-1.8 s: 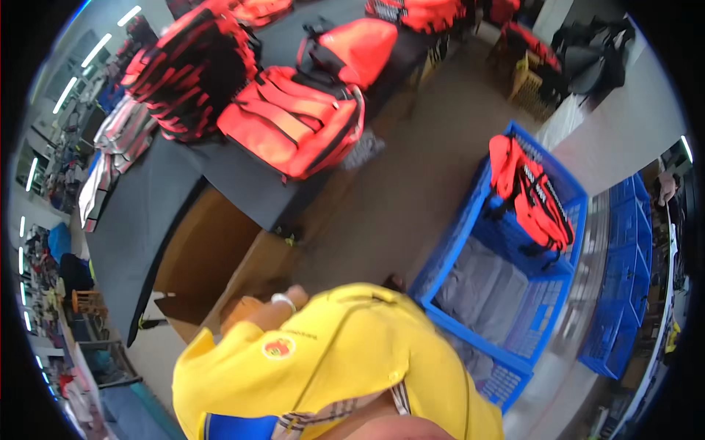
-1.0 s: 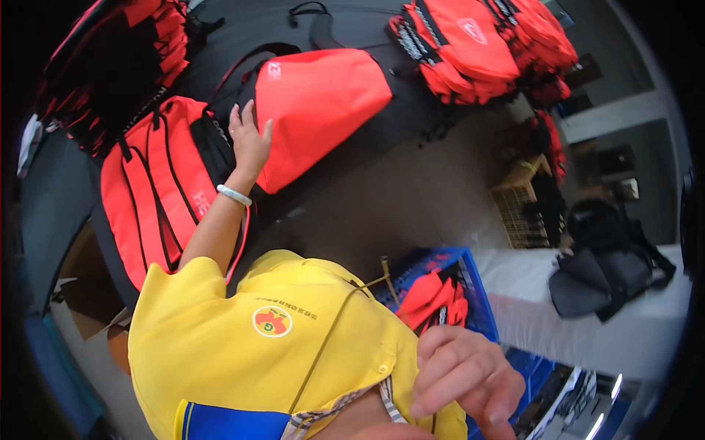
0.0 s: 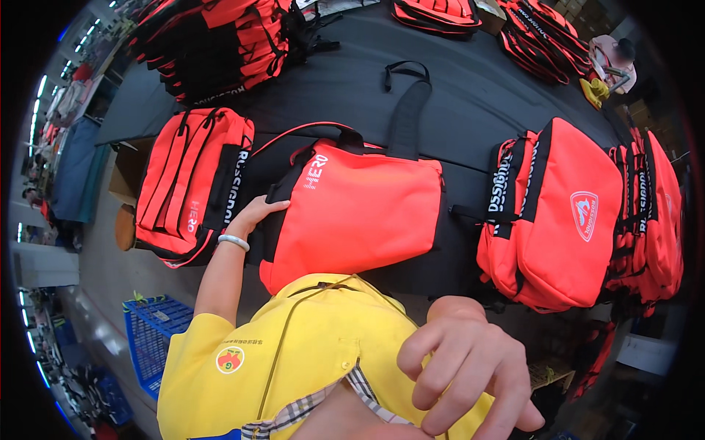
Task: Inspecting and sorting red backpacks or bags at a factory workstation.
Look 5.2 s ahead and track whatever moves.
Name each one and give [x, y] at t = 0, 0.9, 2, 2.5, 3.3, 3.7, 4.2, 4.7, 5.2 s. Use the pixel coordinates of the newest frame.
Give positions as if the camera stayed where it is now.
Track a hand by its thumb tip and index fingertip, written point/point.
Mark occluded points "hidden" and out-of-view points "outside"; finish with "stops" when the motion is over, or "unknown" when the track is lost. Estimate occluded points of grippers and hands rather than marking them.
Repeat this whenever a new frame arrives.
red backpack with black trim: [352, 214] [331, 184] [274, 148] [264, 177] [327, 182] [344, 190] [349, 197] [359, 188] [340, 191]
left hand: [290, 203]/[284, 202] [312, 256]/[321, 242] [199, 102]/[231, 81] [270, 237]/[279, 244] [282, 204]/[279, 205] [264, 215]/[256, 208] [257, 219]/[270, 228] [293, 199]/[306, 204] [241, 190]/[255, 185]
right hand: [544, 429]/outside outside outside [368, 417]/[279, 431] [345, 248]/[344, 233] [423, 251]/[420, 249] [410, 262]/[406, 275] [424, 244]/[409, 242] [433, 227]/[413, 211]

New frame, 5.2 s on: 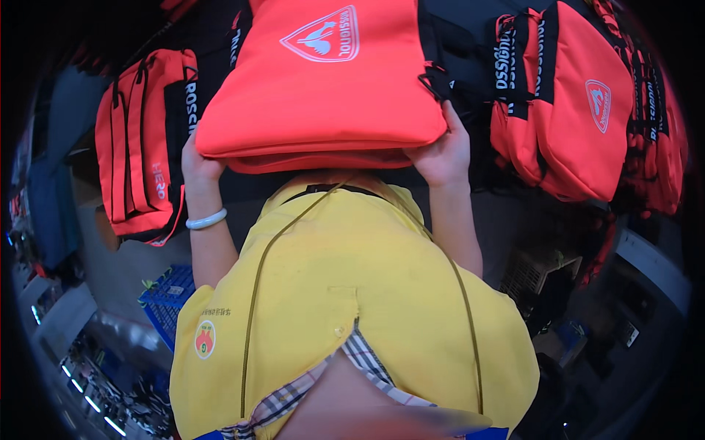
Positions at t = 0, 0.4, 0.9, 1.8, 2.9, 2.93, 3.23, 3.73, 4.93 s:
red backpack with black trim: [328, 77] [325, 66] [327, 23] [323, 1] [373, 13] [373, 14] [373, 31] [327, 72] [234, 102]
left hand: [201, 122]/[215, 110] [171, 118]/[191, 97] [179, 49]/[191, 54] [173, 34]/[193, 27] [277, 22]/[299, 39] [280, 23]/[301, 39] [301, 40]/[312, 59] [206, 155]/[210, 150] [204, 154]/[178, 93]
right hand: [451, 106]/[423, 89] [485, 81]/[466, 61] [468, 31]/[460, 31] outside [323, 71]/[298, 85] [323, 72]/[300, 86] [325, 90]/[312, 107] [424, 160]/[417, 161] [305, 95]/[309, 68]

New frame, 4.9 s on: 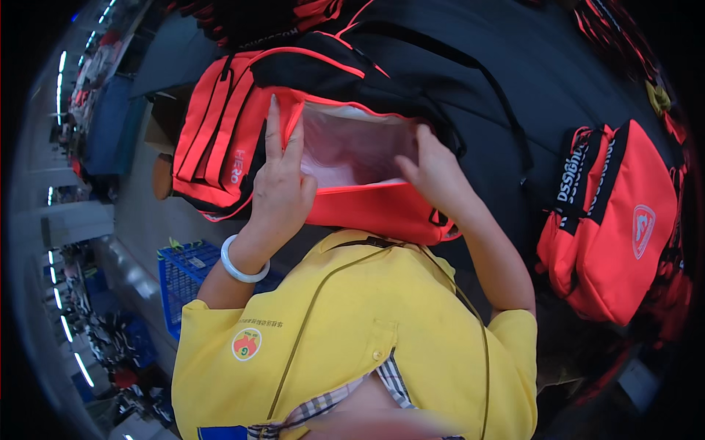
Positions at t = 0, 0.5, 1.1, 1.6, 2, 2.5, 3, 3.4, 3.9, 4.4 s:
red backpack with black trim: [352, 148] [336, 150] [343, 168] [342, 164] [330, 142] [378, 135] [435, 134] [412, 150] [415, 155] [435, 164]
left hand: [300, 173]/[300, 111] [278, 162]/[258, 110] [294, 113]/[282, 104] [360, 137]/[356, 131] [380, 180]/[377, 166] [295, 128]/[288, 123] [347, 54]/[343, 75] [313, 127]/[314, 110] [333, 90]/[339, 71] [357, 123]/[368, 105]
right hand: [399, 157]/[409, 134] [378, 198]/[371, 190] [389, 176]/[378, 185] [409, 206]/[399, 198] [375, 149]/[381, 146] [531, 114]/[540, 107] [597, 102]/[598, 131] [505, 220]/[504, 216] [408, 259]/[404, 226] [434, 215]/[432, 200]

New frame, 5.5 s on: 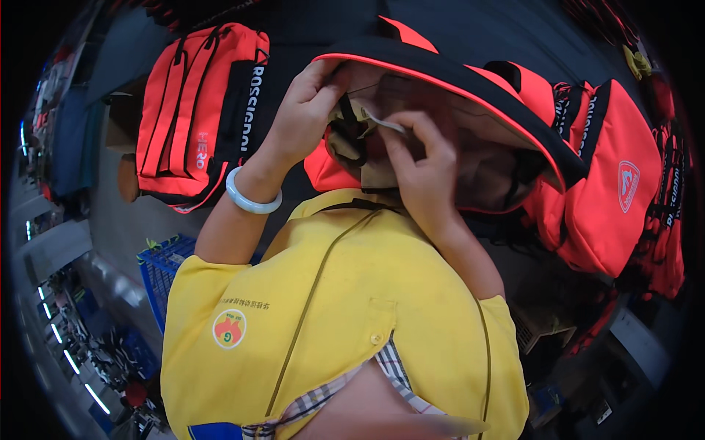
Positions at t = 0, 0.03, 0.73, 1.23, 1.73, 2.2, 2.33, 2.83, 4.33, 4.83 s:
red backpack with black trim: [446, 126] [445, 127] [450, 153] [449, 157] [448, 152] [446, 130] [450, 129] [434, 115] [432, 108] [428, 132]
left hand: [345, 80]/[360, 59] [344, 82]/[359, 61] [348, 110]/[362, 94] [352, 119]/[369, 103] [358, 125]/[378, 89] [388, 88]/[375, 41] [390, 76]/[381, 31] [368, 54]/[365, 15] [394, 152]/[390, 143] [274, 30]/[291, 27]
right hand: [381, 134]/[387, 122] [375, 145]/[380, 135] [366, 180]/[385, 155] [363, 193]/[379, 191] [405, 162]/[414, 162] [416, 139]/[424, 123] [385, 134]/[405, 108] [386, 106]/[390, 93] [529, 149]/[538, 145] [535, 199]/[533, 215]

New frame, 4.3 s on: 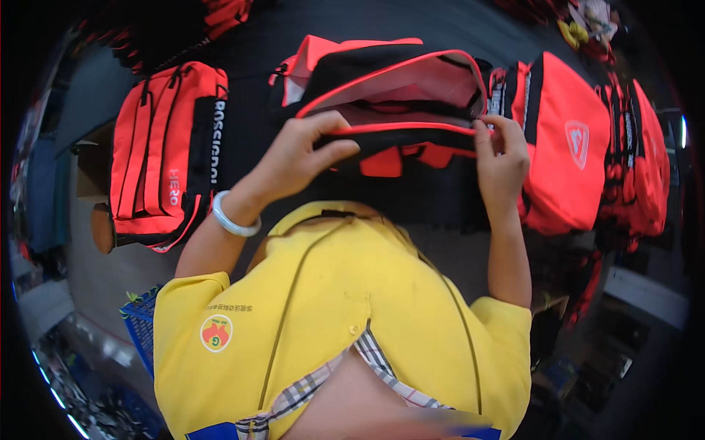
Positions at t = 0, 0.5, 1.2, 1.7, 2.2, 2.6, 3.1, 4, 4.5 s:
red backpack with black trim: [380, 108] [379, 123] [380, 94] [375, 92] [357, 103] [315, 128] [328, 146] [387, 133] [368, 139]
left hand: [354, 149]/[349, 144] [249, 55]/[260, 53] [266, 4]/outside [321, 64]/outside [289, 81]/[288, 44] [296, 71]/[299, 58] [293, 89]/[293, 83] [366, 149]/[417, 142] [359, 147]/[387, 137]
right hand: [469, 124]/[478, 121] [484, 164]/[488, 181] [506, 65]/[487, 59] [510, 58]/[490, 50] [521, 9]/[515, 0] [337, 155]/[342, 139] [367, 189]/[358, 176] [422, 70]/[432, 80] [398, 85]/[402, 95]

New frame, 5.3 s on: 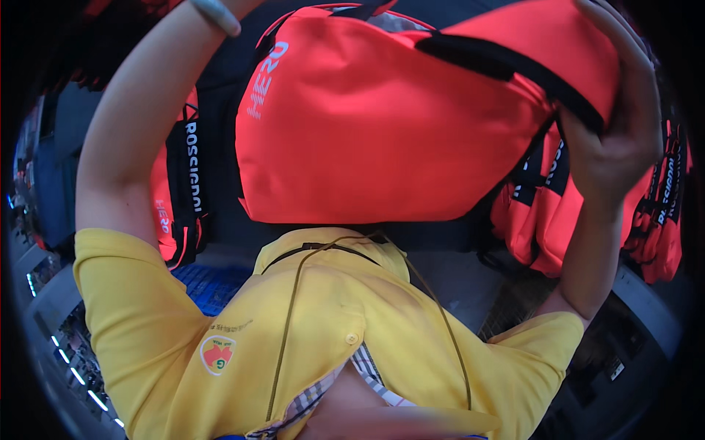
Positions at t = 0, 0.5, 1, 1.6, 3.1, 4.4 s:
red backpack with black trim: [380, 121] [360, 116] [420, 110] [392, 173] [336, 135] [322, 132]
left hand: outside outside [157, 14]/outside [287, 167]/[331, 171] [266, 237]/[253, 218] [227, 226]/[233, 226]

